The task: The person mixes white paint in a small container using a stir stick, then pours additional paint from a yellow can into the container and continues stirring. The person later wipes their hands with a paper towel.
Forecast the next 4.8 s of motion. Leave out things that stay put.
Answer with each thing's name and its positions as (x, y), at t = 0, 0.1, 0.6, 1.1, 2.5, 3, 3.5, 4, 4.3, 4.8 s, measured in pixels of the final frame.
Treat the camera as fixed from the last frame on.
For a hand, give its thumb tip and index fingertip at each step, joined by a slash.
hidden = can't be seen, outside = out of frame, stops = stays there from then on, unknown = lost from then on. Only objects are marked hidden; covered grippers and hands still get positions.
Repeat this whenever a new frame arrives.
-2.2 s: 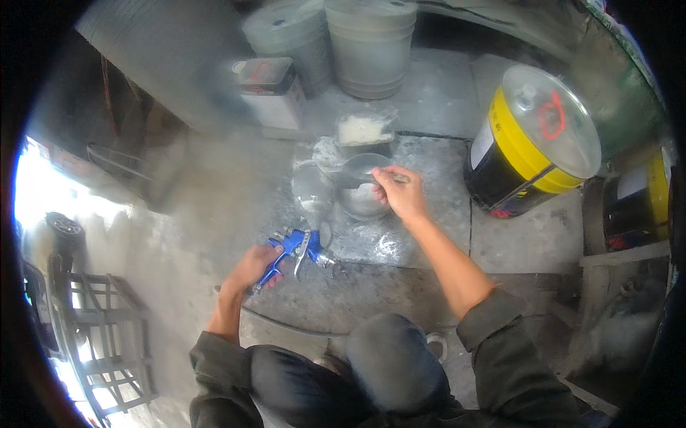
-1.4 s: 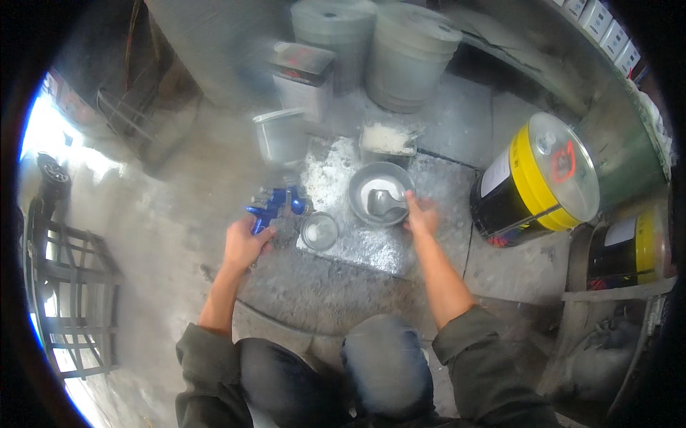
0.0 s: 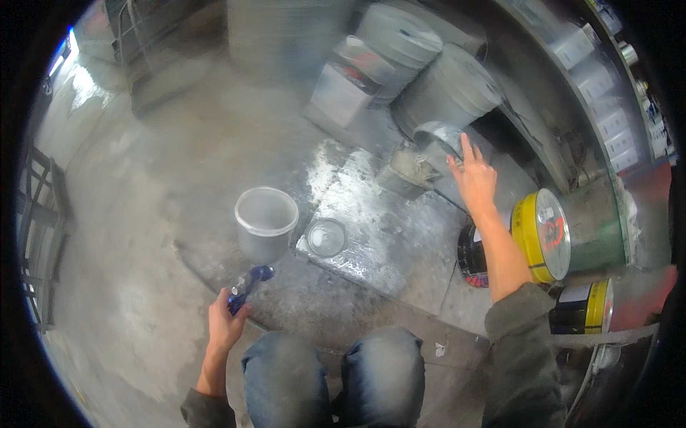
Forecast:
blue spray gun with plastic cup: (257, 273) (257, 274) (283, 288) (323, 297) (331, 310) (319, 334) (305, 341) (303, 338) (303, 338) (331, 329)
round metal bowl: (442, 147) (444, 164) (402, 232) stops
flat gray paintbrush: (450, 151) (456, 174) (409, 241) (421, 239) stops
yellow and black can with red handle: (517, 240) (517, 240) (517, 240) (517, 238) (517, 256) (459, 294) (442, 299) (442, 297) (443, 297) (474, 295)
left hand: (248, 305)/(235, 299) (247, 308)/(234, 301) (270, 316)/(257, 307) (304, 321)/(295, 310) (309, 338)/(300, 323) (301, 359)/(292, 346) (290, 364)/(280, 352) (288, 362)/(279, 348) (289, 361)/(279, 349) (311, 349)/(305, 339)
right hand: (450, 157)/(465, 136) (462, 168)/(475, 160) (430, 231)/(425, 242) (578, 229)/(571, 227) (550, 247)/(545, 259) (438, 317)/(431, 336) (400, 322)/(391, 337) (398, 322)/(391, 337) (398, 321)/(391, 337) (480, 305)/(471, 323)

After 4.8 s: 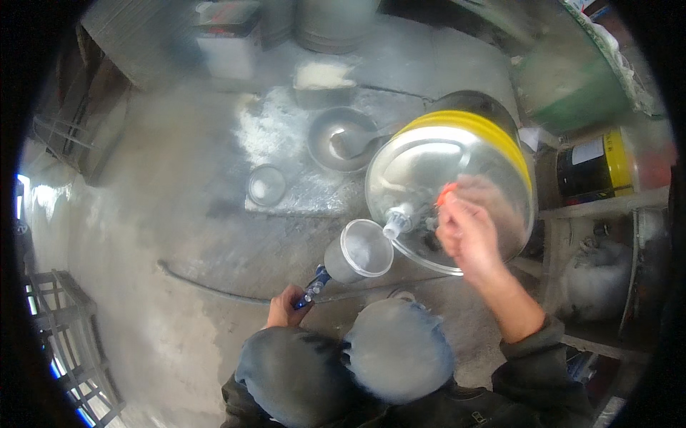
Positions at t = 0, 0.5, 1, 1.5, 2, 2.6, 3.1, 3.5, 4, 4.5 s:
blue spray gun with plastic cup: (323, 276) (310, 279) (262, 305) (256, 318) (255, 305) (264, 271) (284, 265) (287, 263) (271, 208) (284, 150)
yellow and black can with red handle: (452, 182) (508, 128) (493, 117) (505, 114) stops
round plastic cup lid: (266, 185) (266, 185) (266, 185) (267, 186) (269, 160) (278, 206) (317, 238) (320, 246) (291, 125) (245, 85)
air hose with metal coupler: (212, 290) (212, 290) (212, 290) (212, 290) (212, 290) (212, 290) (212, 290) (212, 290) (212, 290) (244, 296)
left hand: (310, 304)/(300, 296) (302, 304)/(291, 301) (266, 326)/(256, 328) (262, 337)/(252, 341) (261, 324)/(252, 327) (270, 302)/(259, 302) (274, 296)/(267, 287) (271, 291)/(266, 281) (288, 245)/(274, 237) (199, 268)/(192, 271)
right hand: (451, 192)/(448, 220) (547, 103)/(537, 107) (524, 59)/(533, 51) (287, 209)/(260, 161) (284, 174)/(253, 136) (309, 231)/(256, 173) (353, 255)/(291, 226) (350, 257)/(299, 229) (300, 238)/(302, 209) (290, 164)/(300, 164)

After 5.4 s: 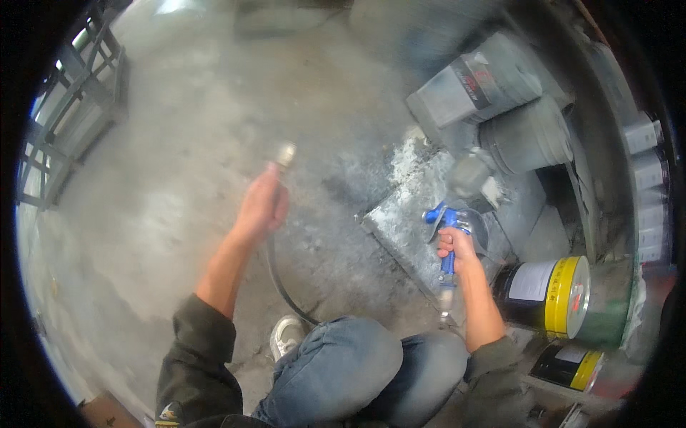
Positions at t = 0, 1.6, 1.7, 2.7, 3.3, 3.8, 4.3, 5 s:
blue spray gun with plastic cup: (450, 217) (587, 238) (589, 239) (577, 276) (588, 305) (566, 242) (560, 231) (479, 290)
round plastic cup lid: (481, 162) (643, 249) (643, 254) (634, 290) hidden hidden hidden (522, 262)
air hose with metal coupler: (271, 257) (482, 287) (490, 289) (466, 302) (424, 294) (378, 286) (339, 271) (268, 275)
left hand: (279, 173)/(293, 172) (485, 301)/(474, 289) (491, 303)/(480, 293) (470, 317)/(461, 299) (486, 323)/(496, 306) (491, 287)/(491, 266) (436, 274)/(434, 261) (281, 191)/(267, 168)
right hand: (440, 230)/(450, 235) (577, 231)/(575, 232) (579, 237)/(578, 238) (569, 268)/(567, 270) (581, 286)/(576, 283) (568, 245)/(562, 258) (554, 235)/(549, 247) (469, 301)/(470, 304)

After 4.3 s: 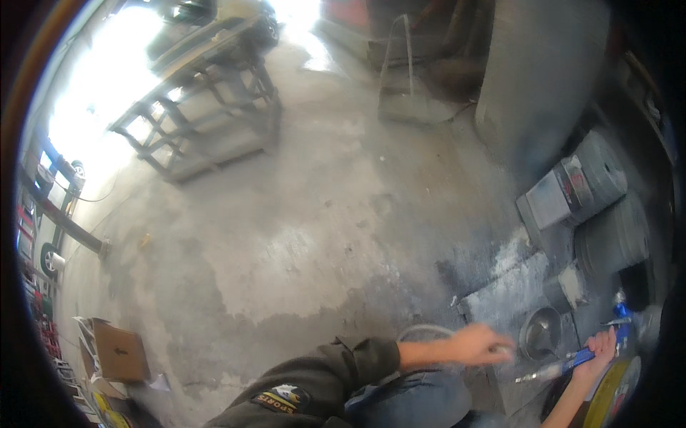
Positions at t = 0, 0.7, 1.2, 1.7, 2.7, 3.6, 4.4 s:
blue spray gun with plastic cup: (620, 326) (538, 389) (494, 391) (474, 387) (510, 388) (555, 398) (590, 381)
round plastic cup lid: hidden (584, 365) (522, 354) (528, 370) (526, 341) (536, 323) hidden
air hose with metal coupler: (431, 328) (366, 321) (374, 275) stops
left hand: (505, 352)/(507, 342) (399, 260)/(393, 238) (544, 348)/(556, 321) (511, 388)/(540, 367) (538, 321)/(524, 328) (538, 327)/(540, 320) (541, 323)/(545, 317)
right hand: (614, 330)/(607, 343) (525, 398)/(525, 401) (489, 403)/(494, 400) (477, 398)/(489, 388) (495, 398)/(511, 389) (532, 417)/(553, 401) (565, 410)/(588, 385)

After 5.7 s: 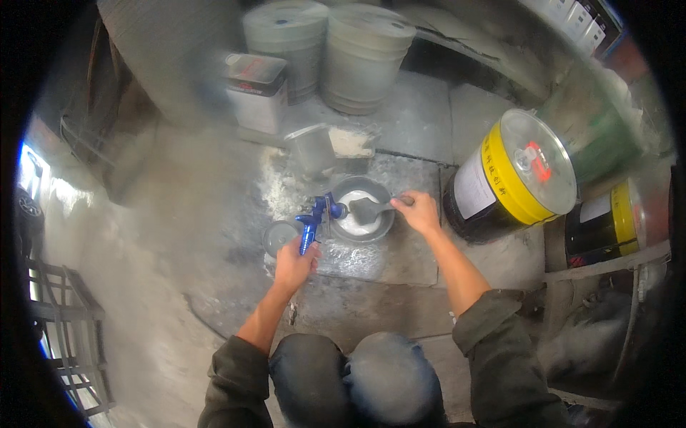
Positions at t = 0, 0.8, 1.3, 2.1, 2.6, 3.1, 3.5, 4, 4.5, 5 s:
blue spray gun with plastic cup: (319, 208) (328, 206) (321, 200) (311, 205) (314, 207) (308, 203) (314, 197) (330, 198) (325, 217) (324, 236)
flat gray paintbrush: (374, 209) (381, 199) (377, 214) (377, 223) (363, 212) (364, 217) (383, 206) (387, 208) (374, 201) (361, 192)
left hand: (314, 245)/(313, 249) (326, 237)/(327, 242) (323, 230)/(326, 235) (311, 228)/(320, 239) (315, 227)/(323, 237) (307, 224)/(315, 228) (315, 234)/(317, 240) (323, 241)/(323, 243) (286, 244)/(293, 229) (283, 241)/(293, 226)
right hand: (391, 200)/(403, 190) (392, 190)/(389, 200) (384, 215)/(384, 218) (375, 230)/(377, 225) (366, 229)/(368, 219) (373, 233)/(375, 225) (388, 200)/(386, 204) (391, 198)/(390, 204) (381, 197)/(384, 196) (361, 160)/(364, 176)

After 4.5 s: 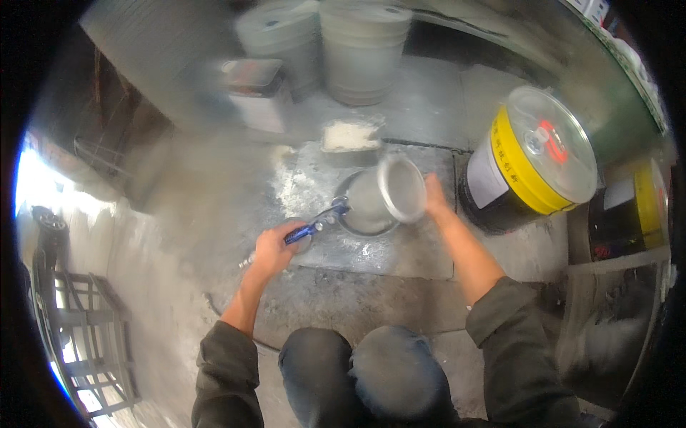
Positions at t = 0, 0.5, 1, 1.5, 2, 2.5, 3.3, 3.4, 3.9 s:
blue spray gun with plastic cup: (334, 212) (334, 231) (332, 233) (329, 231) (334, 231) (330, 205) (331, 198) (332, 198) (317, 188)
flat gray paintbrush: (380, 194) (366, 187) (384, 193) (366, 206) (358, 203) (423, 139) (361, 186) (365, 186) (390, 202)
left hand: (297, 240)/(303, 226) (293, 238)/(302, 223) (290, 243)/(295, 231) (297, 234)/(303, 221) (304, 236)/(305, 216) (294, 240)/(286, 209) (310, 229)/(298, 193) (312, 232)/(299, 195) (301, 231)/(283, 203)
right hand: (392, 189)/(396, 187) (366, 152)/(372, 169) (386, 182)/(393, 186) (370, 170)/(375, 182) (360, 175)/(370, 191) (455, 124)/(452, 137) (381, 177)/(380, 182) (381, 176)/(380, 181) (393, 196)/(398, 199)

